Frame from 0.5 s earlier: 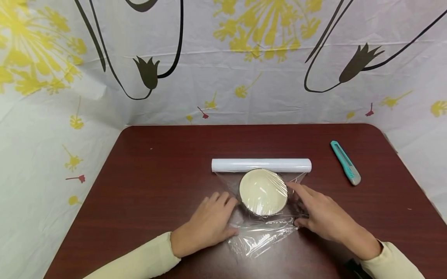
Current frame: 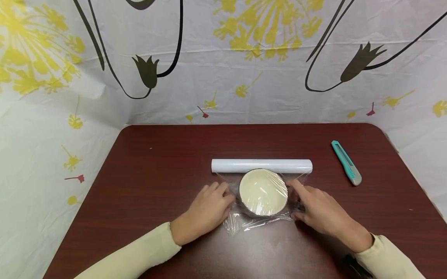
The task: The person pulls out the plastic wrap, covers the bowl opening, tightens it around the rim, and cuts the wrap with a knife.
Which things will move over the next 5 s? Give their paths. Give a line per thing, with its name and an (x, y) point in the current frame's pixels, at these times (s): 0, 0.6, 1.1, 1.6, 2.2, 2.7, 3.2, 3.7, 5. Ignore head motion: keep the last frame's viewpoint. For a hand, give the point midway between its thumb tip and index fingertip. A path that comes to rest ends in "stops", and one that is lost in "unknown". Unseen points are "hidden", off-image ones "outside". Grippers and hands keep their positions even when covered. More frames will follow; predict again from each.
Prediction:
clear plastic wrap sheet: (263, 203) (262, 200) (263, 195) (263, 193) stops
left hand: (235, 203) (240, 203) (236, 199) (239, 189) (240, 186) (242, 186) (251, 200) (250, 199) (248, 197)
right hand: (292, 201) (291, 194) (289, 195) (289, 189) stops

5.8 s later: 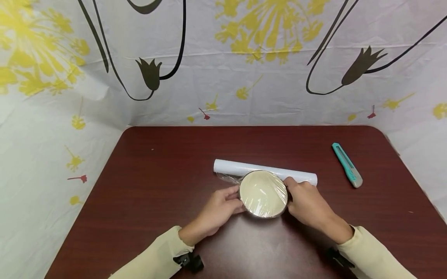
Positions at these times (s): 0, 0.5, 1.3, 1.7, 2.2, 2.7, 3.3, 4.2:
cream bowl: (263, 195) (264, 195) (263, 194) (259, 193) (254, 187) (250, 178) (250, 171) (249, 166)
white roll of plastic wrap: (265, 170) (265, 170) (266, 171) (272, 167) (277, 162) (284, 162) (288, 166) (294, 173)
clear plastic wrap sheet: (263, 193) (264, 193) (264, 191) (262, 188) (262, 183) (263, 177) stops
left hand: (248, 195) (249, 193) (249, 194) (245, 190) (240, 179) (240, 168) (241, 158) (241, 152)
right hand: (290, 193) (290, 191) (304, 176) (308, 178) (314, 178) (318, 186) (310, 193) (296, 204)

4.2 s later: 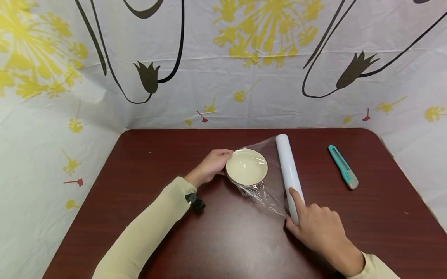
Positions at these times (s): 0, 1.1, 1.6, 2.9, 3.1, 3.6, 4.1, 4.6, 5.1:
white roll of plastic wrap: (291, 175) (292, 178) (293, 179) (296, 187) stops
teal utility knife: (343, 167) (343, 167) (343, 167) (343, 166) (342, 167) (332, 164) (331, 162) (329, 161) (313, 153)
left hand: (238, 154) (235, 153) (235, 153) (236, 153) (236, 153) (236, 153) (236, 153) (236, 153) (245, 143)
right hand: (293, 205) (292, 208) (292, 210) (355, 171) (351, 170) (341, 167) (338, 165) (336, 162) (318, 154)

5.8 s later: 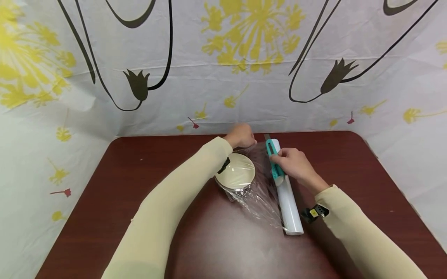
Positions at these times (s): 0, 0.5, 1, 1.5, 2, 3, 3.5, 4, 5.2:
teal utility knife: (275, 161) (270, 165) (269, 166) (269, 166) (270, 166) (275, 172) (275, 174) (278, 183) (296, 208)
right hand: (277, 160) (276, 163) (274, 164) (274, 164) (275, 165) (280, 172) (282, 179) (285, 188) (298, 210)

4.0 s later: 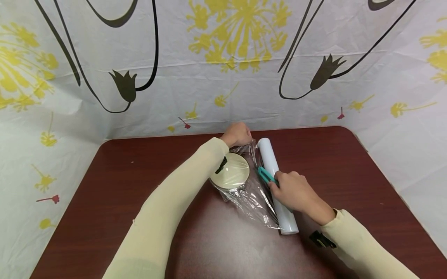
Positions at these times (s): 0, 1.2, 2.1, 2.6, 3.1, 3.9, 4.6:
teal utility knife: (270, 181) (288, 205) (305, 229) (310, 239) (321, 247) (329, 249) (307, 188)
left hand: (249, 139) (250, 141) (251, 140) (250, 138) (251, 139) (251, 141) (226, 149)
right hand: (278, 186) (290, 207) (309, 229) (313, 238) (324, 246) (333, 248) (310, 184)

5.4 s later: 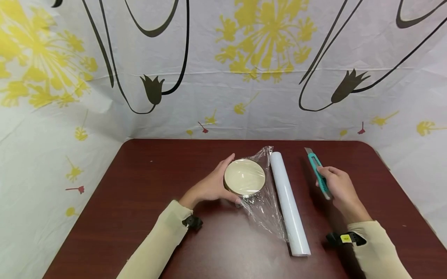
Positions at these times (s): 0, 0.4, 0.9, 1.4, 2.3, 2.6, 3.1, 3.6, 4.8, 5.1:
teal utility knife: (319, 174) (318, 176) (320, 177) (321, 181) (321, 184) (321, 184) (323, 184) (323, 184) (318, 180) (318, 180)
right hand: (321, 169) (322, 171) (325, 173) (325, 178) (330, 179) (329, 179) (333, 179) (334, 179) (268, 156) (265, 153)

